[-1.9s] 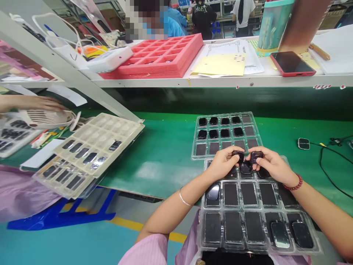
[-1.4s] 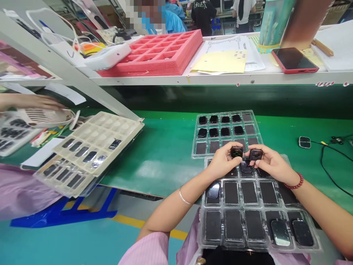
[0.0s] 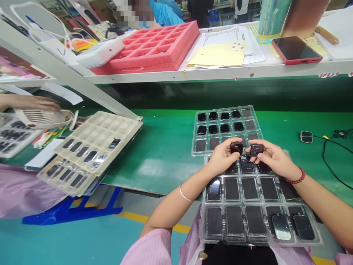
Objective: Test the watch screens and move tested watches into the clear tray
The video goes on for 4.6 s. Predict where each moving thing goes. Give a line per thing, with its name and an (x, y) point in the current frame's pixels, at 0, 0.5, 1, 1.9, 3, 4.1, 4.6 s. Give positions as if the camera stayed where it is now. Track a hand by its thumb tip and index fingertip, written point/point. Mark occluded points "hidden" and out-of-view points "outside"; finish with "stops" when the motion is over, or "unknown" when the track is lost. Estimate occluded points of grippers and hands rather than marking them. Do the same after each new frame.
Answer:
left hand: (239, 155)/(243, 142) (240, 155)/(243, 141) (240, 154)/(243, 139) (242, 149)/(242, 150) (240, 155)/(244, 140) stops
right hand: (255, 155)/(248, 143) (254, 156)/(249, 144) (254, 156)/(248, 145) (256, 151)/(249, 150) (255, 157)/(250, 146) stops

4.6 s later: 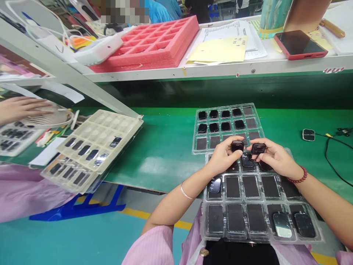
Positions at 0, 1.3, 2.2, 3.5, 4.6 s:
black smartwatch body: (237, 146) (234, 137) (241, 147) stops
black smartwatch body: (258, 149) (267, 137) (262, 149) stops
left hand: (241, 152)/(244, 140) (230, 133)/(243, 141) (243, 153)/(246, 138) stops
right hand: (256, 154)/(251, 144) (272, 133)/(256, 140) (256, 155)/(254, 147) stops

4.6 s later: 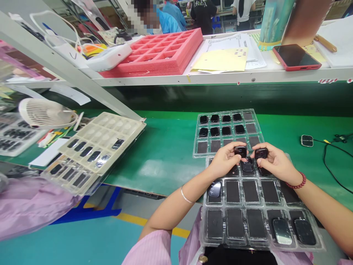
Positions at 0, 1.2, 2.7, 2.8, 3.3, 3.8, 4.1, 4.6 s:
black smartwatch body: (240, 152) (239, 150) (239, 148) (241, 151) (209, 211) (232, 165) (237, 151) (236, 149)
black smartwatch body: (261, 153) (262, 153) (268, 152) (266, 153) outside (281, 161) (259, 149) (257, 150)
left hand: (242, 157)/(246, 146) (242, 163)/(246, 144) (243, 157)/(244, 142) (244, 157)/(247, 145) (215, 244)/(239, 174) (223, 198)/(235, 159) (243, 154)/(244, 149) (241, 156)/(241, 145)
right hand: (256, 160)/(253, 150) (258, 160)/(255, 150) (266, 155)/(258, 143) (266, 156)/(258, 144) outside/(306, 161) unknown

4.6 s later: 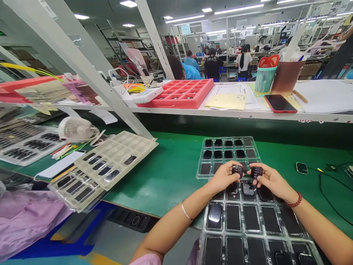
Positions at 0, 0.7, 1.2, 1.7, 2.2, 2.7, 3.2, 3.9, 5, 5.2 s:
black smartwatch body: (237, 171) (242, 172) (243, 173) (242, 171) (240, 171) (242, 172) (242, 173) (241, 173) (235, 208) (234, 216)
black smartwatch body: (256, 172) (253, 174) (252, 175) (253, 173) (254, 174) (255, 174) (254, 175) (254, 174) (253, 216) (253, 216)
black smartwatch body: (283, 259) (283, 259) (283, 259) (283, 259) (283, 259) (283, 259) (283, 259) (283, 259) (283, 259) outside
left hand: (242, 177)/(242, 167) (244, 174)/(246, 163) (245, 174)/(246, 165) (244, 172)/(245, 164) (242, 176)/(245, 163) (244, 175)/(244, 162) (244, 175)/(244, 166) (243, 174)/(245, 166) (253, 226)/(253, 220) outside/(288, 258)
right hand: (254, 176)/(250, 166) (254, 178)/(248, 168) (254, 179)/(247, 168) (254, 176)/(248, 166) (254, 177)/(248, 166) (256, 177)/(250, 167) (256, 178)/(248, 168) (255, 176)/(248, 167) (285, 237)/(290, 247) outside/(312, 264)

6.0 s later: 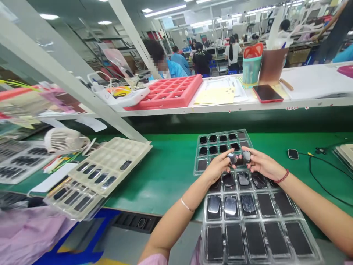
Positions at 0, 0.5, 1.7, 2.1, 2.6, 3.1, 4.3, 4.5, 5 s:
black smartwatch body: (233, 158) (234, 160) (234, 162) (235, 167) (234, 164) (233, 165) (233, 163) stops
black smartwatch body: (246, 157) (246, 158) (249, 162) (249, 165) (248, 163) stops
left hand: (233, 157)/(234, 148) (234, 161)/(236, 154) (234, 171)/(238, 158) (235, 163)/(240, 158) (234, 163)/(238, 157) (235, 167)/(238, 159) stops
right hand: (248, 156)/(242, 148) (249, 158)/(242, 153) (247, 169)/(243, 161) (248, 162)/(244, 162) (247, 161)/(243, 159) (247, 165)/(242, 159) (247, 163)/(242, 157) (246, 165)/(241, 157) (246, 166)/(240, 159)

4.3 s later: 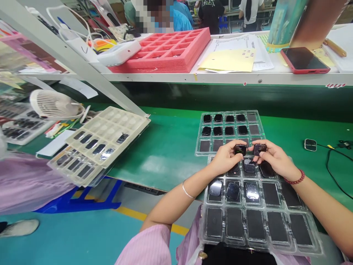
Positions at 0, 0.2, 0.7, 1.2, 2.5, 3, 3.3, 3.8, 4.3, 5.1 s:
left hand: (243, 156)/(247, 146) (242, 154)/(245, 144) (242, 154)/(245, 144) (241, 155)/(245, 143) (241, 154)/(245, 142) (244, 154)/(245, 143) (246, 150)/(245, 149) (240, 146)/(246, 143) (243, 155)/(247, 141) (245, 154)/(245, 145)
right hand: (257, 152)/(252, 144) (256, 154)/(251, 144) (255, 155)/(250, 146) (255, 156)/(250, 145) (256, 155)/(251, 145) (256, 154)/(250, 145) (258, 150)/(252, 149) (258, 151)/(256, 153) (256, 154)/(254, 144) (257, 153)/(255, 149)

